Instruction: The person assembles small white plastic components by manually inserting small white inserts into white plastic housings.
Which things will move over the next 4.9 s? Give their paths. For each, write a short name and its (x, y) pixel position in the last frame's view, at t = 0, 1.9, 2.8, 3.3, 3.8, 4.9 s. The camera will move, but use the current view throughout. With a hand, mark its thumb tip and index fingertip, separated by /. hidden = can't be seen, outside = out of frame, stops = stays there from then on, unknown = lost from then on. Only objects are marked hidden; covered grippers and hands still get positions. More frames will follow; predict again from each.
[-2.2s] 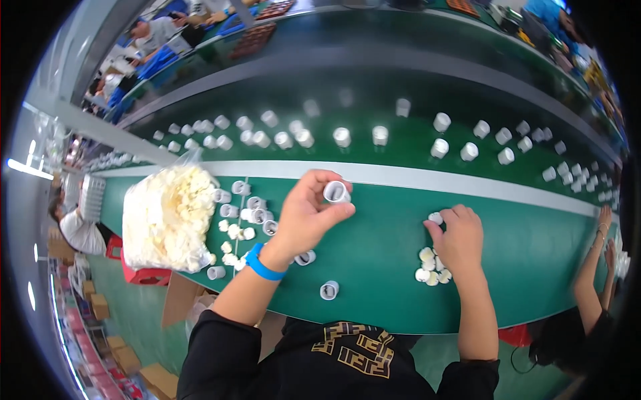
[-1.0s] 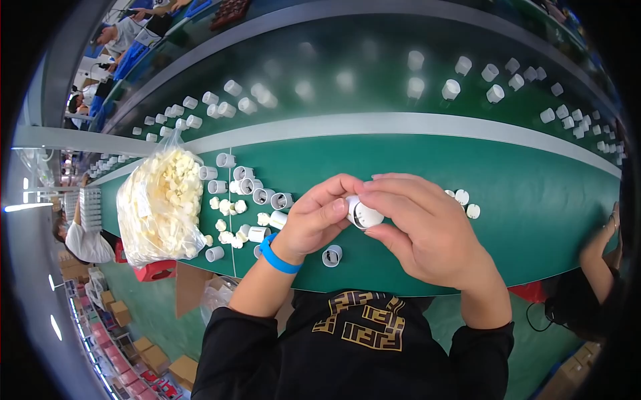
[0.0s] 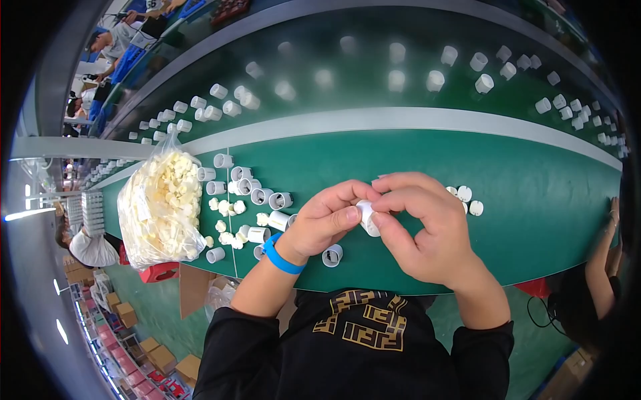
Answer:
white cylindrical plastic housing: (367, 215) (424, 93) hidden hidden hidden hidden
white cylindrical plastic housing: (294, 222) (294, 222) (305, 226) (311, 215) (343, 219) (358, 228)
small round white insert: hidden hidden (419, 196) (411, 175) (365, 223) (366, 230)
left hand: (353, 211)/(379, 197) (300, 202)/(303, 180) (308, 233)/(302, 215) (314, 230)/(308, 202) (342, 232)/(339, 202) (361, 235)/(363, 214)
right hand: (380, 214)/(382, 206) (428, 81)/(431, 82) (421, 204)/(422, 196) (425, 178)/(417, 159) (379, 230)/(370, 200) (378, 245)/(376, 221)

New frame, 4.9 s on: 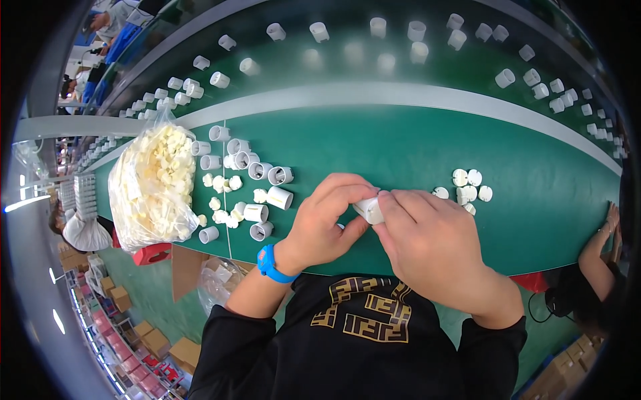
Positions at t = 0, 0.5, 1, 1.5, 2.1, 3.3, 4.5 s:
white cylindrical plastic housing: (367, 208) (367, 212) (372, 216) (381, 211) (227, 63) hidden hidden
small round white insert: (375, 211) (373, 216) (377, 219) (387, 214) (230, 63) hidden hidden
white cylindrical plastic housing: hidden hidden hidden hidden hidden (323, 30) (395, 225)
small round white insert: (460, 177) (460, 177) (460, 177) (460, 177) (460, 177) (468, 154) (413, 235)
left hand: (368, 216)/(372, 193) (370, 225)/(371, 195) (372, 224)/(377, 199) (378, 218)/(386, 196) (235, 70)/(226, 56) (333, 43)/(331, 13) (385, 219)/(407, 206)
right hand: (387, 228)/(387, 202) (379, 229)/(373, 199) (383, 218)/(386, 203) (388, 209)/(397, 207) (480, 176)/(480, 159) (469, 169)/(470, 161) (417, 248)/(414, 228)

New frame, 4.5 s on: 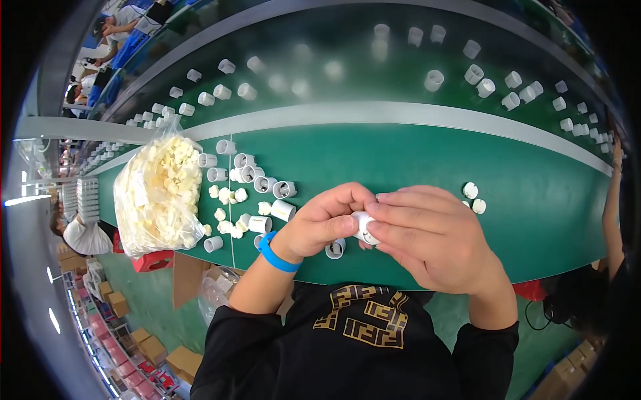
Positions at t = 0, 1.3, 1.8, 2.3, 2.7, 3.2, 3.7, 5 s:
white cylindrical plastic housing: (362, 225) (382, 236) (394, 240) (403, 241) (408, 214) (354, 63) hidden hidden
small round white insert: (371, 231) (388, 241) (401, 243) hidden hidden hidden hidden hidden
small round white insert: (470, 190) (470, 190) (470, 190) (470, 190) (470, 190) (484, 194) (487, 184) (424, 231)
left hand: (351, 219)/(373, 209) (368, 226)/(394, 220) (377, 228)/(403, 221) (387, 229)/(412, 225) (402, 226)/(417, 194) (357, 72)/(351, 53) (383, 80)/(392, 60) (416, 230)/(427, 202)
right hand: (380, 244)/(372, 226) (393, 250)/(399, 236) (405, 257)/(402, 244) (414, 255)/(410, 241) (419, 230)/(415, 218) (496, 201)/(495, 185) (500, 192)/(505, 179) (444, 245)/(450, 219)

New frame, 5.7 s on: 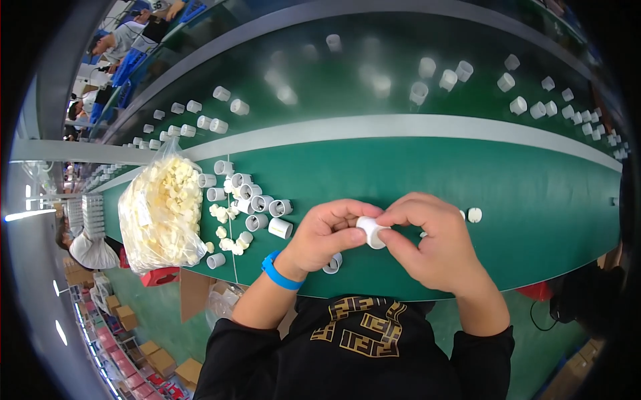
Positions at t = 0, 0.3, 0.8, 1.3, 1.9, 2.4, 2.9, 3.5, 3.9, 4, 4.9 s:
white cylindrical plastic housing: (370, 231) (380, 213) (319, 88) hidden hidden hidden hidden hidden hidden hidden hidden
small round white insert: (378, 237) (389, 218) hidden hidden hidden hidden hidden hidden hidden hidden hidden
white cylindrical plastic housing: hidden hidden hidden hidden (388, 206) (401, 212) (419, 215) (429, 104) hidden hidden hidden
small round white insert: (475, 215) (475, 215) (475, 213) (482, 215) (397, 209) (405, 217) hidden hidden hidden hidden hidden
small round white insert: (447, 216) (447, 216) (447, 216) (447, 216) (447, 216) (447, 216) (447, 216) (447, 216) (487, 211) (488, 210) (471, 197)
left hand: (359, 233)/(375, 209) (380, 224)/(390, 196) (323, 96)/(316, 78) (345, 78)/(347, 57) (400, 226)/(389, 191) (410, 233)/(402, 194) (415, 226)/(421, 201) (433, 114)/(430, 92) (389, 87)/(388, 72) (376, 87)/(377, 71) (378, 183)/(383, 147)
right hand: (386, 233)/(387, 224) (396, 213)/(397, 205) (482, 222)/(481, 206) (485, 225)/(486, 204) (394, 230)/(405, 194) (407, 231)/(411, 198) (423, 211)/(427, 201) (505, 208)/(506, 193) (500, 210)/(507, 209) (502, 208)/(509, 208) (495, 199)/(496, 190)

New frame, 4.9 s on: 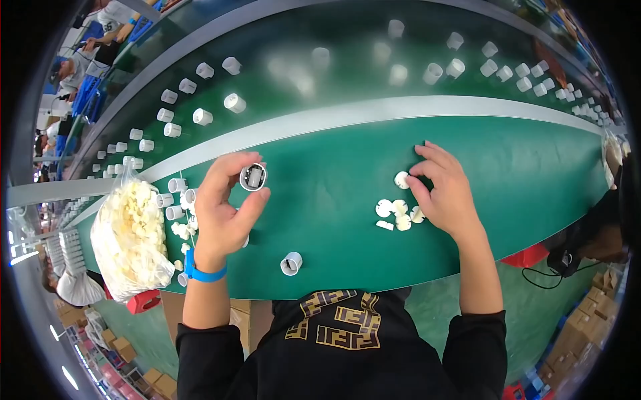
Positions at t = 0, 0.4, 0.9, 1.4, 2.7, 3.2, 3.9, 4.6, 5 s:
white cylindrical plastic housing: (253, 177) (290, 205) (319, 213) (328, 217) hidden hidden hidden hidden hidden
small round white insert: (403, 180) (401, 180) (329, 217) (340, 217) hidden hidden hidden hidden hidden
white cylindrical plastic housing: hidden hidden hidden hidden hidden (262, 62) (343, 213) (345, 216) (358, 222)
small round white insert: (417, 214) (417, 214) hidden hidden (421, 211) (438, 192) (356, 210) (352, 214) (353, 222)
left hand: (261, 191)/(254, 158) (301, 214)/(289, 186) (330, 227)/(320, 198) (337, 227)/(333, 200) (311, 83)/(306, 60) (266, 69)/(267, 51) (347, 233)/(347, 187) (345, 236)/(351, 198) (354, 243)/(357, 200)
right hand: (415, 181)/(414, 171) (405, 197)/(401, 176) (333, 229)/(318, 207) (340, 217)/(338, 206) (435, 220)/(432, 201) (458, 194)/(461, 185) (373, 233)/(364, 204) (362, 242)/(367, 212) (371, 247)/(375, 220)

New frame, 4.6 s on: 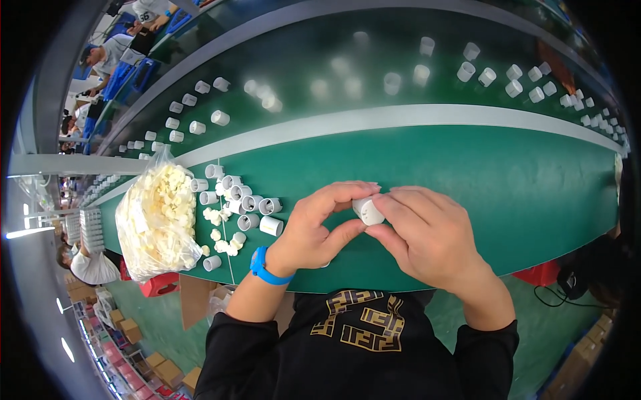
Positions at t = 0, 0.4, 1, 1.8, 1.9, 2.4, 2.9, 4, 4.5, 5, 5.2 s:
white cylindrical plastic housing: (363, 207) (373, 212) (383, 218) (285, 107) (258, 94) hidden hidden hidden hidden hidden hidden
small round white insert: (372, 213) (380, 217) (388, 221) (288, 107) (262, 93) hidden hidden hidden hidden hidden hidden
white cylindrical plastic housing: hidden hidden hidden hidden hidden hidden (347, 96) (405, 190) (400, 206) (404, 215) (412, 216)
small round white insert: (420, 207) (420, 207) (420, 207) (420, 207) (420, 207) (453, 195) (467, 175) (433, 196) (408, 214) (408, 224) (411, 223)
left hand: (362, 225)/(369, 191) (368, 230)/(373, 192) (377, 231)/(389, 193) (289, 118)/(285, 98) (264, 101)/(261, 84) (346, 93)/(353, 66) (348, 94)/(346, 77) (399, 206)/(404, 166) (383, 201)/(410, 187) (392, 207)/(416, 196) (394, 204)/(420, 196)
right hand: (375, 230)/(381, 202) (382, 233)/(386, 208) (396, 217)/(400, 213) (462, 196)/(465, 183) (469, 200)/(470, 186) (459, 200)/(459, 191) (468, 183)/(470, 171) (434, 218)/(444, 178) (413, 237)/(417, 199) (424, 219)/(426, 203) (423, 217)/(431, 204)

